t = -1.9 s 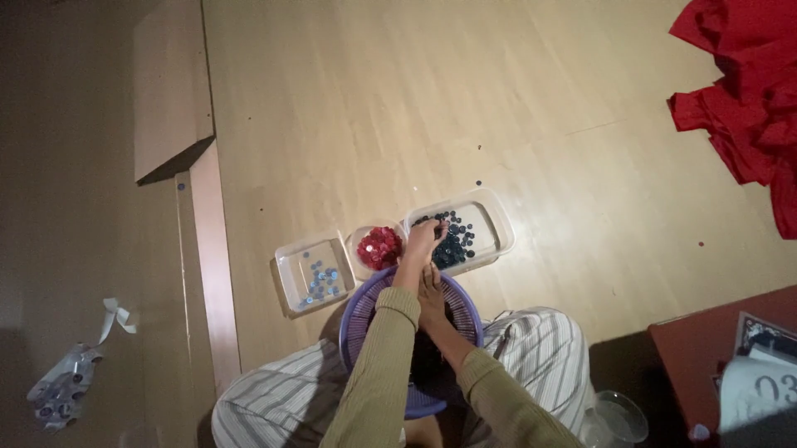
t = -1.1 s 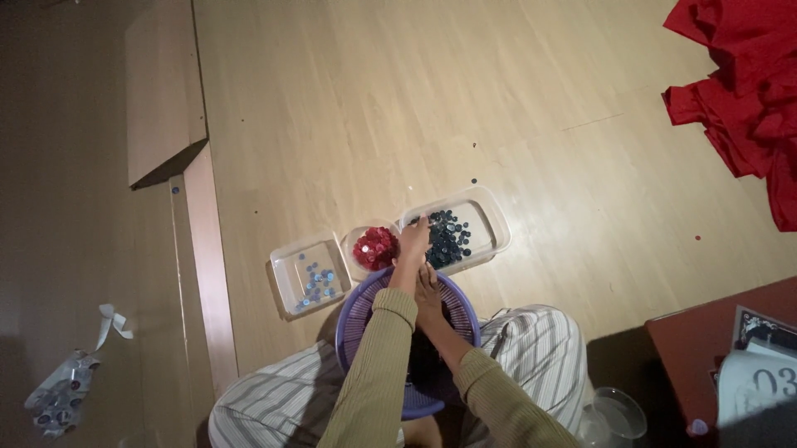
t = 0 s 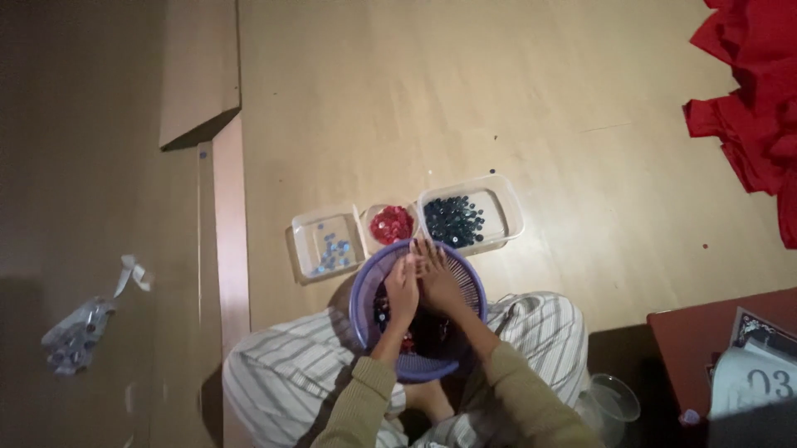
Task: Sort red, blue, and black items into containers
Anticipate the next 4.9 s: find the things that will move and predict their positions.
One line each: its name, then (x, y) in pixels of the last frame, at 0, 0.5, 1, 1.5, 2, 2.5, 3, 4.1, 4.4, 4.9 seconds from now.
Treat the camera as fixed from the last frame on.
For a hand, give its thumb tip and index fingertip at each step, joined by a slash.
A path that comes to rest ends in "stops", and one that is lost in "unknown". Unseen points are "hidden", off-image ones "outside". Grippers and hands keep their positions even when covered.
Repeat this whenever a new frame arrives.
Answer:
left hand: (411, 261)/(420, 260) (420, 301)/(404, 286) (410, 290)/(400, 287) (403, 291)/(404, 283) (412, 290)/(402, 284) (407, 291)/(404, 283) (409, 289)/(406, 282) (400, 281)/(405, 282) stops
right hand: (414, 284)/(415, 252) (422, 311)/(428, 286) (419, 289)/(414, 286) (436, 280)/(423, 283) (428, 282)/(418, 282) (430, 287)/(421, 278) (435, 285)/(423, 279) (420, 286)/(424, 282) (413, 293)/(415, 284) (412, 292)/(412, 284)

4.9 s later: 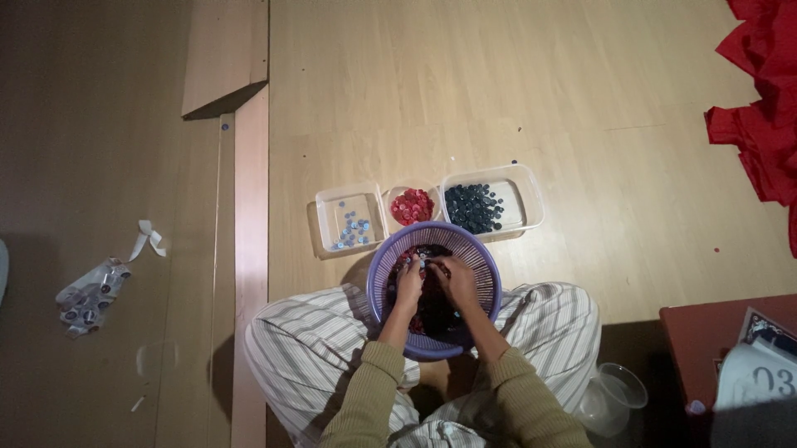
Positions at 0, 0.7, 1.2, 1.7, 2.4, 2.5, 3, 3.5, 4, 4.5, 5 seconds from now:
left hand: (416, 257)/(419, 261) (426, 265)/(428, 261) (426, 266)/(428, 261) (422, 264)/(425, 257) (428, 263)/(429, 258) (428, 263)/(429, 261) (429, 264)/(425, 262) (432, 260)/(436, 268) (410, 254)/(426, 252) (429, 265)/(436, 255) (432, 266)/(437, 257)
right hand: (433, 267)/(433, 260) (432, 269)/(440, 262) (442, 262)/(440, 256) (446, 258)/(443, 254) (443, 258)/(440, 254) (439, 260)/(437, 256) (437, 264)/(434, 262) (441, 262)/(435, 263) (452, 254)/(447, 250) (436, 264)/(435, 267) (447, 257)/(442, 259)

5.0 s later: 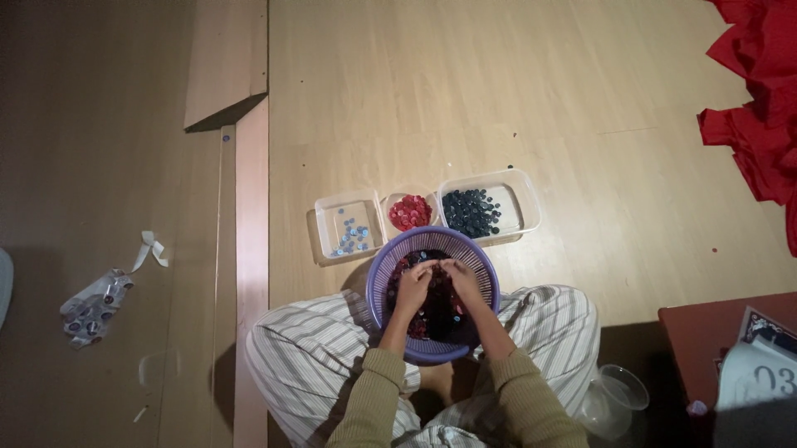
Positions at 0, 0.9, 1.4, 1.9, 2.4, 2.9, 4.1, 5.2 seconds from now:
left hand: (430, 271)/(435, 262) (426, 266)/(431, 258) (416, 268)/(414, 265) (423, 272)/(414, 280) (419, 269)/(414, 256) (423, 274)/(420, 273) (428, 274)/(427, 269) (417, 269)/(416, 264)

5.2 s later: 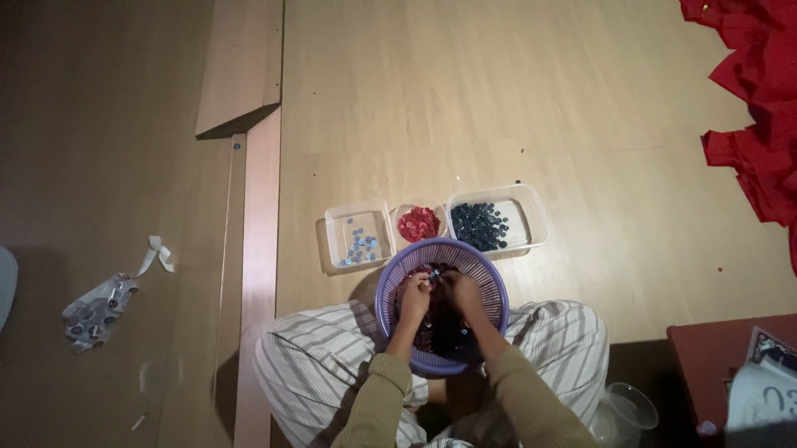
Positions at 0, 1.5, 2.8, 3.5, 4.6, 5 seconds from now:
left hand: (428, 281)/(427, 276) (436, 278)/(431, 272) (432, 272)/(428, 277) (435, 276)/(430, 280) (422, 261)/(428, 270) (430, 269)/(429, 269)
right hand: (441, 278)/(443, 275) (456, 268)/(455, 282) (439, 275)/(436, 278) (443, 276)/(443, 273) (431, 287)/(431, 287) (436, 276)/(434, 278)

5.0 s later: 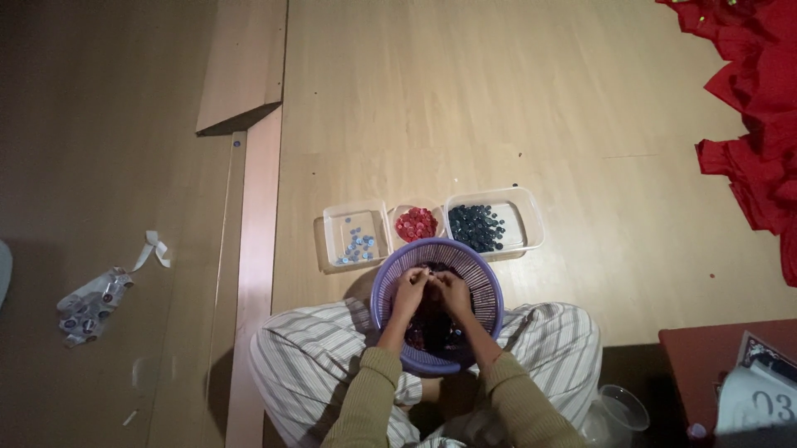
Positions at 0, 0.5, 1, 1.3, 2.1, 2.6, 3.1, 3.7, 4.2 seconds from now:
left hand: (427, 270)/(426, 271) (419, 268)/(419, 271) (423, 265)/(430, 276) (418, 266)/(428, 268) (419, 290)/(421, 281) (423, 292)/(420, 283) (429, 269)/(425, 268) (434, 271)/(431, 268) (440, 276)/(438, 265)
right hand: (432, 278)/(430, 280) (429, 279)/(432, 283) (445, 263)/(439, 281) (449, 268)/(447, 271) (432, 279)/(433, 273) (429, 288)/(430, 283) (440, 272)/(434, 271) (442, 273)/(433, 274) (445, 267)/(436, 274)

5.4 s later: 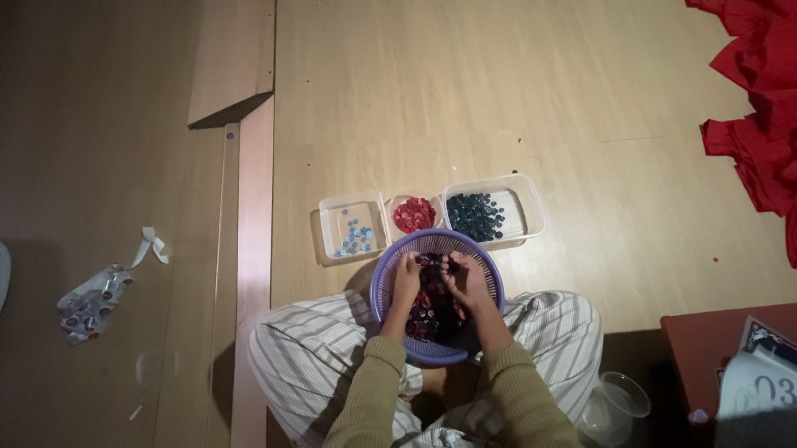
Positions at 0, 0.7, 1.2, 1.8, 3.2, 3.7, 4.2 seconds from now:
handful of mixed red, blue and black buttons: (440, 268) (436, 295) (439, 287) stops
left hand: (412, 254)/(418, 254) (428, 295)/(415, 295) (429, 287)/(421, 286) (427, 267)/(437, 275) (416, 265)/(426, 273) (422, 265)/(424, 278) (430, 292)/(425, 287)
right hand: (458, 255)/(455, 259) (438, 315)/(447, 310) (440, 286)/(447, 285) (448, 270)/(438, 275) (466, 258)/(463, 281) (456, 259)/(461, 278) (439, 280)/(444, 278)

